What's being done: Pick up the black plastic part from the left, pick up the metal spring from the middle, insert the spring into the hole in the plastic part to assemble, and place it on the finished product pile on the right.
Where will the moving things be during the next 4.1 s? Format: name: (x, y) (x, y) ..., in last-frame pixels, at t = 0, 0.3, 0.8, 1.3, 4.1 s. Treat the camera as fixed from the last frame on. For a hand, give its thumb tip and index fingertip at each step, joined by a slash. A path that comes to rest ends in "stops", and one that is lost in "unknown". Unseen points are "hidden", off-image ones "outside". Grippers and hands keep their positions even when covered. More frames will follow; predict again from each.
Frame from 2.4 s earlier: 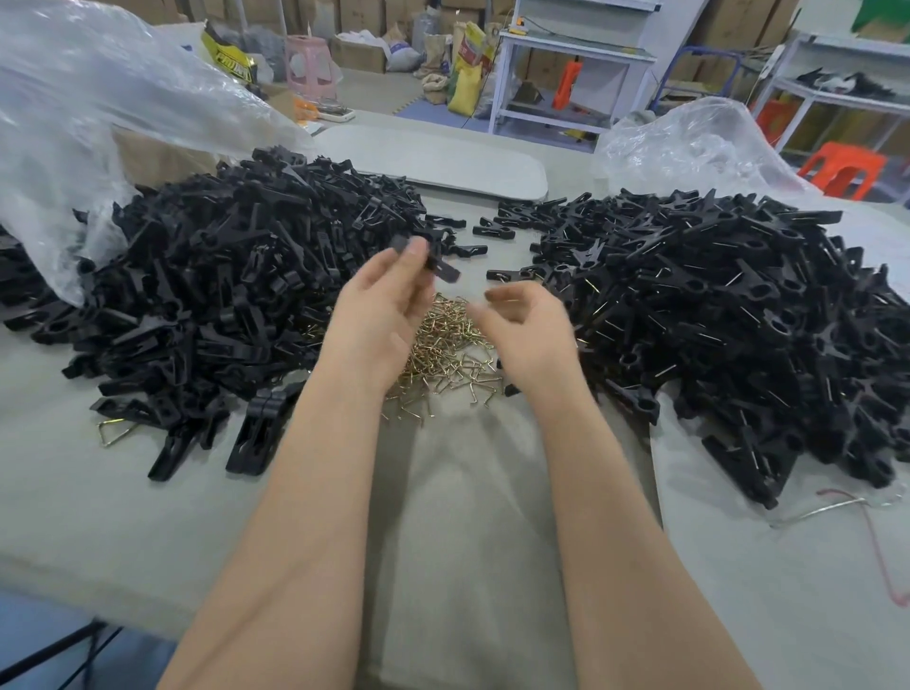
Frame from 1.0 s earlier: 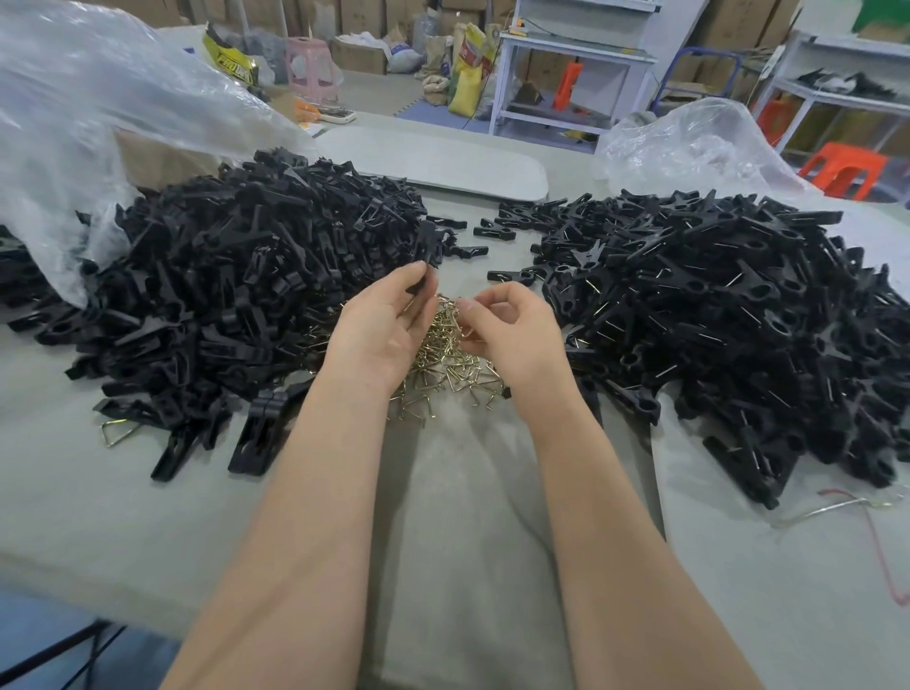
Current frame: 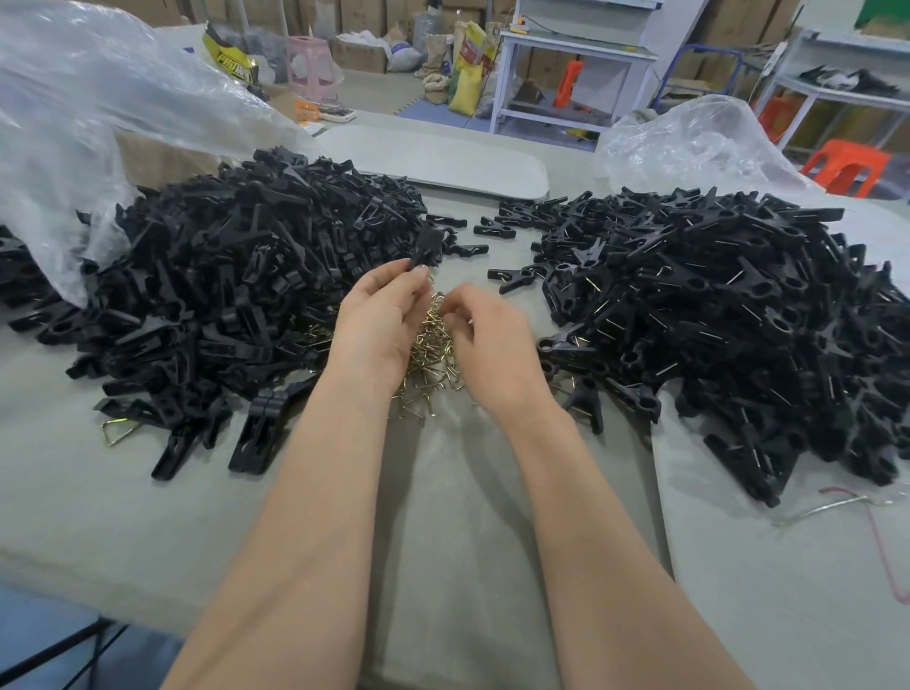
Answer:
black plastic clip: (425, 252) (424, 250) (435, 258) (497, 295) hidden
metal spring: hidden hidden (458, 302) (523, 294) hidden
left hand: (425, 273)/(415, 263) (423, 271)/(410, 260) (434, 277)/(422, 264) (485, 308)/(492, 286) (367, 239)/(369, 216)
right hand: (454, 312)/(439, 308) (465, 301)/(453, 281) (463, 304)/(459, 301) (529, 277)/(529, 291) (405, 322)/(392, 312)

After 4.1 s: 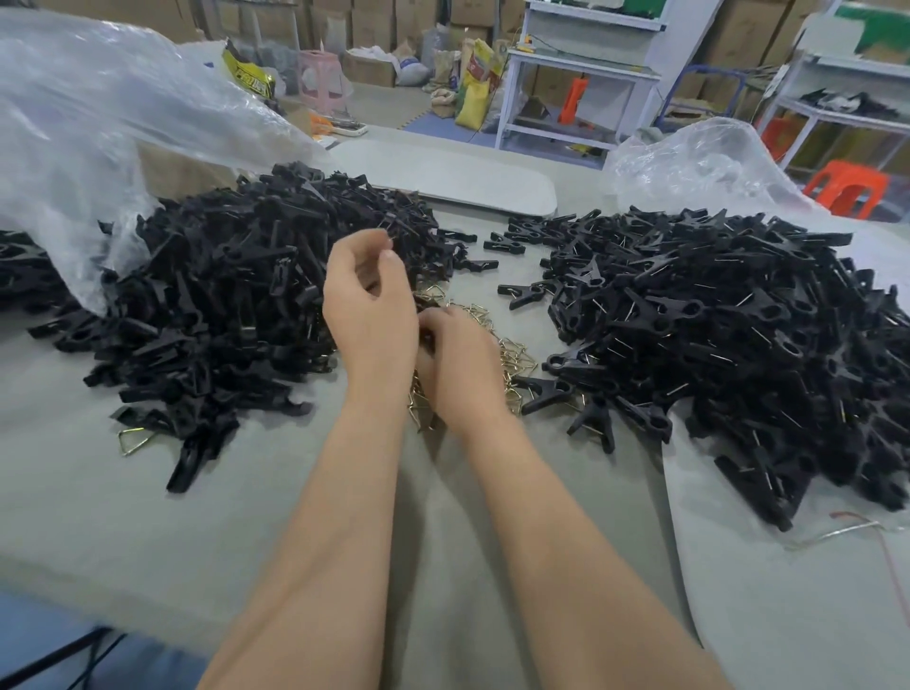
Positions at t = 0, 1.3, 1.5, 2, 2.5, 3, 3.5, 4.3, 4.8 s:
black plastic clip half: hidden (378, 277) (387, 268) (472, 291) (475, 303) (476, 302) (488, 303) (477, 302) (480, 280)
black plastic clip half: hidden hidden hidden (484, 316) (526, 306) (506, 295) (508, 289) (491, 302) (501, 310)
left hand: (384, 255)/(387, 232) (385, 264)/(362, 248) (393, 273)/(367, 251) (473, 298)/(473, 287) (471, 303)/(488, 290) (483, 308)/(495, 285) (496, 306)/(504, 311) (475, 298)/(473, 285) (486, 283)/(489, 274)
right hand: (417, 336)/(404, 325) (416, 350)/(427, 324) (419, 341)/(422, 335) (488, 309)/(481, 301) (558, 291)/(557, 287) (496, 303)/(494, 283) (510, 286)/(506, 270) (495, 309)/(486, 276) (503, 293)/(495, 284)

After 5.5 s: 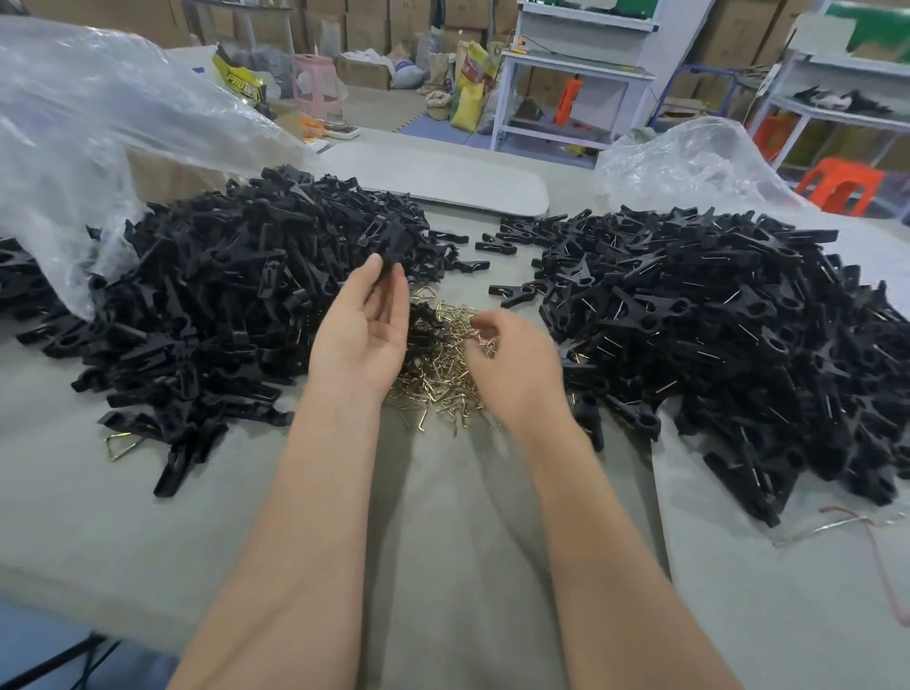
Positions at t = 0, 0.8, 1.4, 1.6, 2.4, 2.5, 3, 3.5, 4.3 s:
black plastic clip half: (381, 249) (386, 266) (430, 272) (443, 276) (479, 304) (484, 306) (489, 308) (513, 323) (515, 322)
black plastic clip half: (391, 252) (398, 268) (439, 272) (450, 276) (480, 321) (486, 324) (490, 324) (520, 336) (524, 334)
metal spring: hidden hidden (464, 319) (470, 311) (520, 301) (516, 303) (508, 308) (526, 319) hidden
left hand: (383, 260)/(389, 260) (404, 277)/(409, 282) (441, 287)/(433, 289) (453, 292)/(444, 291) (468, 323)/(469, 302) (470, 325)/(476, 304) (479, 325)/(480, 307) (511, 345)/(512, 319) (527, 344)/(525, 312)
right hand: (464, 338)/(469, 315) (458, 347)/(452, 345) (476, 315)/(475, 310) (476, 310)/(477, 308) (526, 300)/(528, 298) (527, 297)/(531, 299) (518, 295)/(521, 302) (525, 294)/(508, 325) (520, 286)/(464, 338)

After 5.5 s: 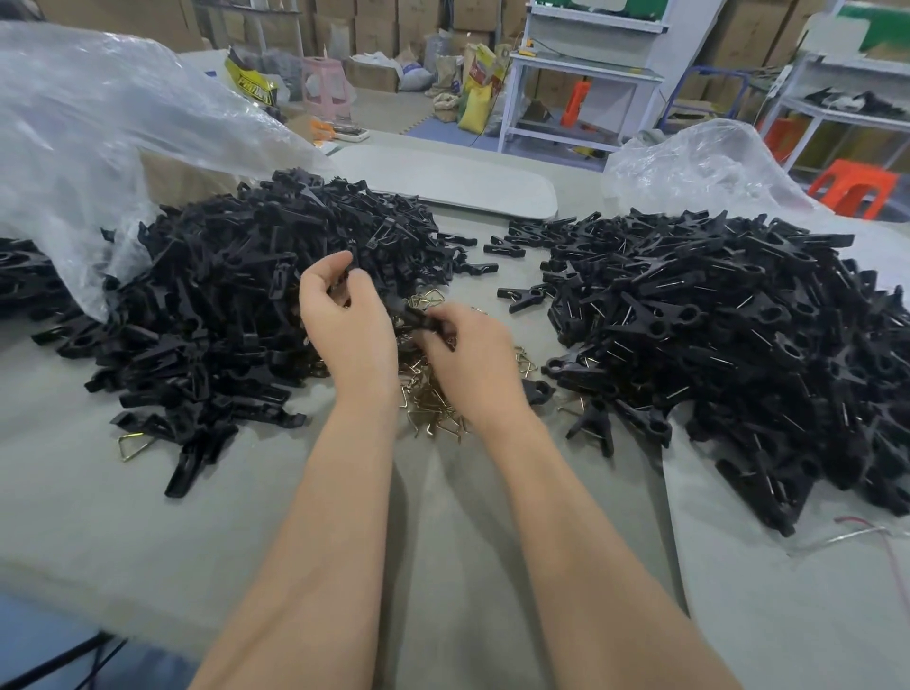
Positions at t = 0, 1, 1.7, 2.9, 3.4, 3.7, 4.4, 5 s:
black plastic clip half: hidden hidden (444, 279) (462, 295) (470, 296) (474, 313) (489, 314) (464, 282)
black plastic clip half: hidden hidden (468, 293) (479, 312) (481, 316) (484, 329) (507, 330) (529, 293)
left hand: (353, 274)/(350, 251) (378, 261)/(371, 256) (441, 283)/(445, 272) (471, 304)/(460, 297) (472, 304)/(461, 302) (474, 317)/(467, 308) (499, 324)/(499, 307) (459, 289)/(453, 278)
right hand: (420, 325)/(417, 317) (448, 337)/(419, 322) (481, 302)/(486, 297) (477, 312)/(483, 290) (485, 318)/(492, 288) (490, 317)/(497, 291) (520, 305)/(508, 311) (523, 303)/(528, 283)

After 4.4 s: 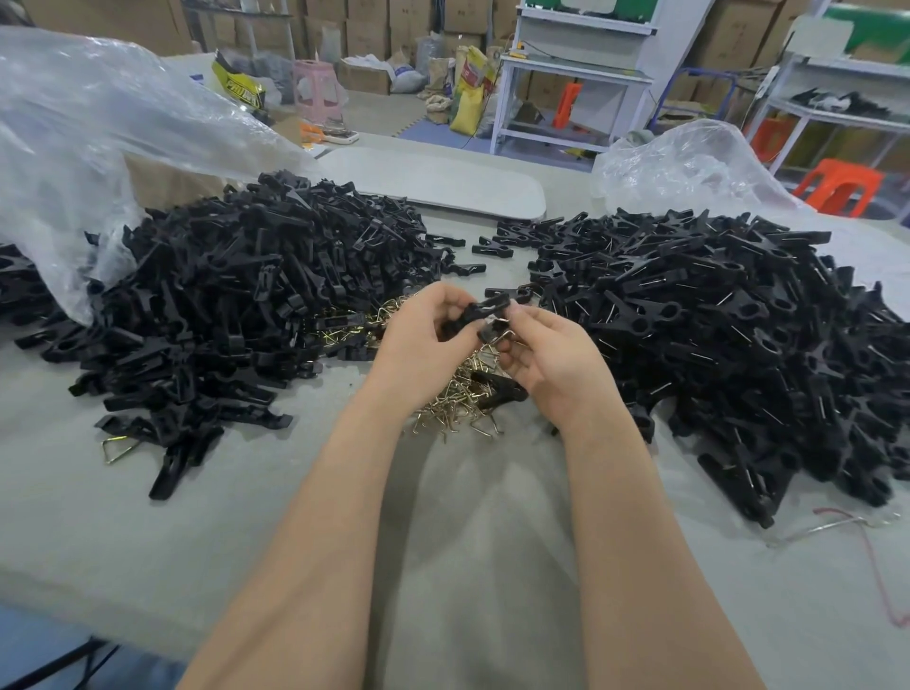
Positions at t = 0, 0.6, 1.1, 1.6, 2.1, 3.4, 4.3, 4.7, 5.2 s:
black plastic clip half: (473, 313) (448, 282) (466, 294) (471, 298) (463, 296) (421, 268) (397, 272) (407, 271) (398, 270)
black plastic clip half: (492, 329) (514, 293) (493, 291) (491, 290) (481, 296) (429, 272) (406, 275) (417, 274) (408, 272)
left hand: (484, 323)/(483, 306) (444, 289)/(439, 278) (468, 310)/(482, 302) (455, 299)/(483, 298) (465, 300)/(481, 292) (403, 272)/(410, 272) (403, 279)/(410, 283) (408, 281)/(414, 282) (417, 286)/(418, 290)
right hand: (504, 304)/(492, 310) (507, 302)/(513, 282) (485, 303)/(489, 282) (489, 302)/(489, 271) (486, 310)/(483, 287) (500, 400)/(500, 384) (461, 372)/(476, 369) (559, 344)/(551, 326) (553, 359)/(544, 344)

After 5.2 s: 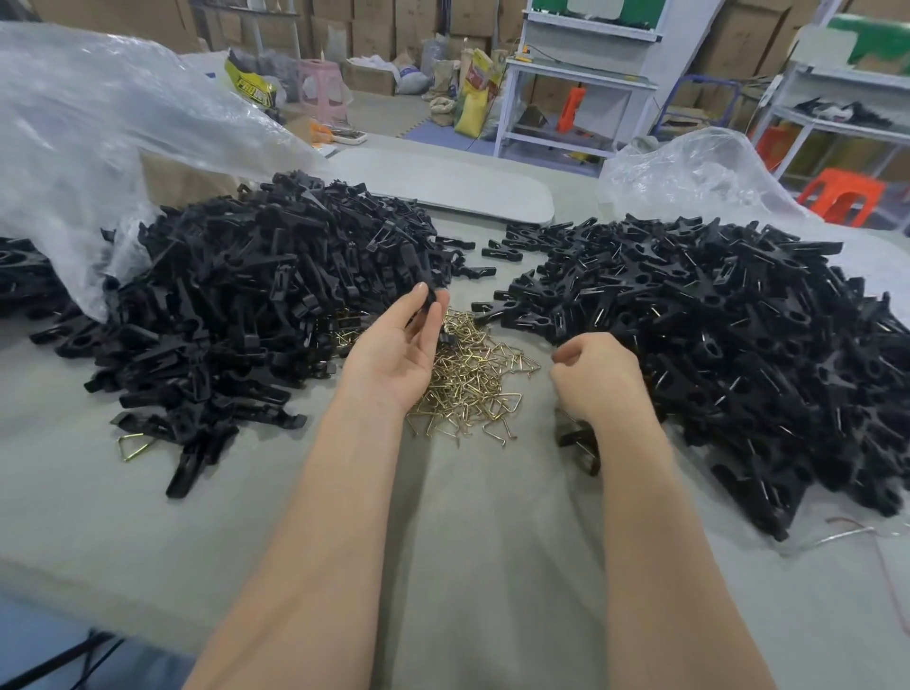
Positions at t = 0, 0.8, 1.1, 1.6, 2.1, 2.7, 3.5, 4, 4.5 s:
black plastic clip half: (414, 272) (435, 269) (452, 272) (497, 321) (516, 338) (538, 331) (556, 287) hidden hidden
black plastic clip half: (424, 275) (443, 271) (460, 274) (498, 338) (514, 354) (548, 340) (562, 294) hidden hidden
metal spring: hidden (514, 377) (521, 378) (537, 326) (535, 344) hidden hidden hidden hidden
left hand: (433, 288)/(434, 292) (445, 296)/(444, 294) (462, 298)/(456, 295) (483, 344)/(489, 318) (501, 353)/(513, 330) (535, 351)/(539, 327) (522, 330)/(511, 278) (349, 294)/(349, 264) (505, 307)/(507, 299)
right hand: (564, 363)/(554, 348) (526, 383)/(518, 376) (534, 387)/(530, 377) (550, 320)/(549, 319) (533, 339)/(555, 325) (542, 304)/(491, 353) (563, 274)/(551, 299) (434, 344)/(406, 304) (506, 309)/(490, 303)

